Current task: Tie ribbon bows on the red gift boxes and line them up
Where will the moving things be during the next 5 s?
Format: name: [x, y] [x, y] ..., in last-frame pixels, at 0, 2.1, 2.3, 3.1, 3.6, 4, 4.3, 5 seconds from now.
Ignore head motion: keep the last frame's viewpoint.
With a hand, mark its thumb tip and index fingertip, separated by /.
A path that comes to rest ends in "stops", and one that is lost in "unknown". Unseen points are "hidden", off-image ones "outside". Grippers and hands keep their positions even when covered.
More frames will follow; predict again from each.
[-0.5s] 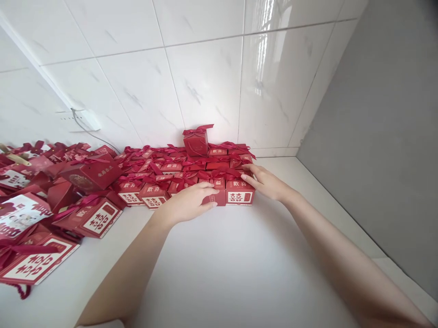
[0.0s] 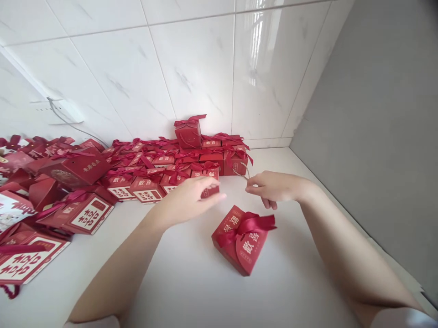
red gift box with ribbon bow: [241, 240] [246, 244] [242, 246] [243, 239] [245, 241] [242, 238] [232, 228] [231, 228]
left hand: [224, 202]/[223, 188] [251, 239]/[245, 228] [249, 263]/[250, 221] [226, 207]/[228, 204] [244, 228]/[242, 228] [241, 228]/[238, 227] [234, 218]/[232, 215] [225, 215]/[226, 215]
right hand: [248, 191]/[251, 198] outside [275, 276]/[257, 272] [262, 229]/[251, 222] [255, 222]/[250, 220] [255, 222]/[251, 225] [238, 214]/[234, 213] [239, 206]/[237, 204]

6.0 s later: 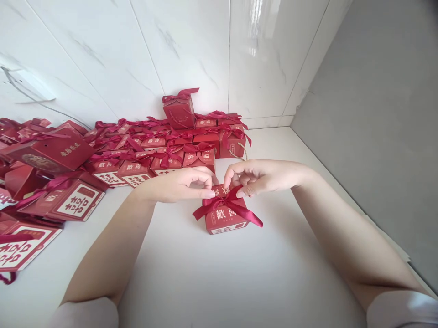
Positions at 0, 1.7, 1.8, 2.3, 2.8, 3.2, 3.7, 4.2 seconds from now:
red gift box with ribbon bow: [225, 210] [223, 207] [223, 207] [223, 208] [223, 208] [223, 208] [224, 206] [230, 191]
left hand: [216, 195]/[205, 198] [204, 213]/[190, 215] [205, 215]/[189, 218] [201, 220]/[184, 221] [194, 225]/[179, 216] [200, 214]/[200, 204] [211, 232]/[210, 172] [219, 209]/[220, 171]
right hand: [238, 197]/[227, 191] [233, 192]/[223, 188] [231, 193]/[224, 189] [233, 191]/[225, 186] [230, 185]/[222, 182] [228, 177]/[226, 179] [245, 186]/[235, 186] [250, 183]/[241, 178]

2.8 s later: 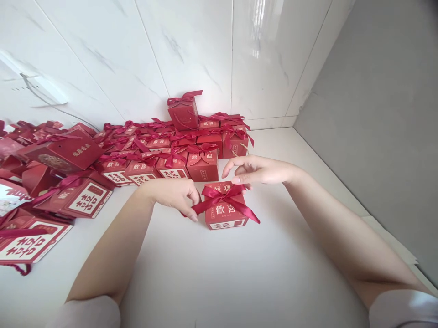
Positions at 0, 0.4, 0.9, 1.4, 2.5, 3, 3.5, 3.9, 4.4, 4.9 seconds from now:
red gift box with ribbon bow: [225, 206] [225, 206] [226, 204] [233, 190] [218, 155] [216, 156] [215, 155] [212, 158] [208, 157] [208, 161]
left hand: [198, 222]/[183, 213] [203, 211]/[203, 202] [214, 229]/[212, 171] [221, 208]/[223, 171] [196, 181]/[198, 157] [200, 179]/[199, 155] [197, 178]/[200, 156] [212, 196]/[200, 166] [189, 178]/[195, 158] [186, 178]/[199, 163]
right hand: [232, 183]/[225, 180] [230, 176]/[229, 178] [247, 185]/[238, 185] [252, 182]/[243, 177] [230, 167]/[229, 148] [228, 168]/[226, 156] [228, 168]/[228, 153] [215, 185]/[241, 143] [229, 172]/[228, 146] [215, 178]/[223, 151]

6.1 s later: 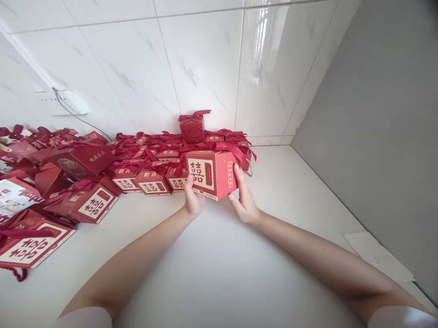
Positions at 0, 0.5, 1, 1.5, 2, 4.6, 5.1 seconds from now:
red gift box with ribbon bow: [212, 174] [215, 159] [212, 165] [212, 165] [212, 165] [213, 193] [204, 227]
left hand: [186, 175]/[206, 166] [190, 151]/[219, 166] [190, 151]/[216, 179] [190, 152]/[216, 180] [190, 154]/[216, 178] [183, 207]/[194, 180] [189, 192]/[197, 177]
right hand: [227, 195]/[235, 165] [233, 170]/[234, 150] [221, 184]/[233, 154] [219, 186]/[233, 156] [219, 187]/[232, 155] [221, 213]/[211, 184] [218, 210]/[211, 205]

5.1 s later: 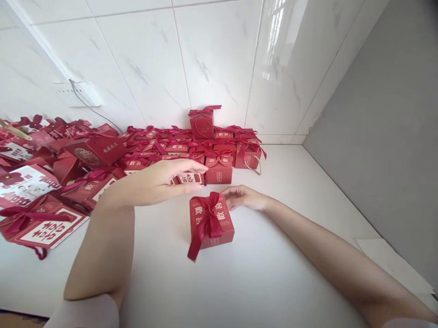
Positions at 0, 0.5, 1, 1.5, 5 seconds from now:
left hand: [201, 185]/[208, 171] [229, 253]/[235, 189] [201, 231]/[231, 183] [206, 228]/[227, 189] unknown

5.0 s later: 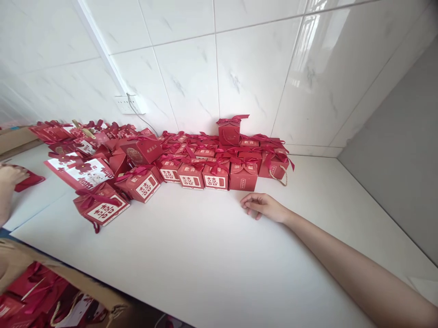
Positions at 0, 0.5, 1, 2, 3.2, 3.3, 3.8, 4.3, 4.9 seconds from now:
red gift box with ribbon bow and cord handle: [103, 206] [105, 206] [154, 231] [246, 214] stops
right hand: [245, 205]/[242, 205] [245, 205]/[243, 205] [245, 204]/[242, 204] [258, 200]/[270, 208] [261, 211]/[266, 212] [261, 211]/[266, 212] [257, 205]/[267, 215] [261, 212]/[275, 215] [273, 222]/[283, 215]

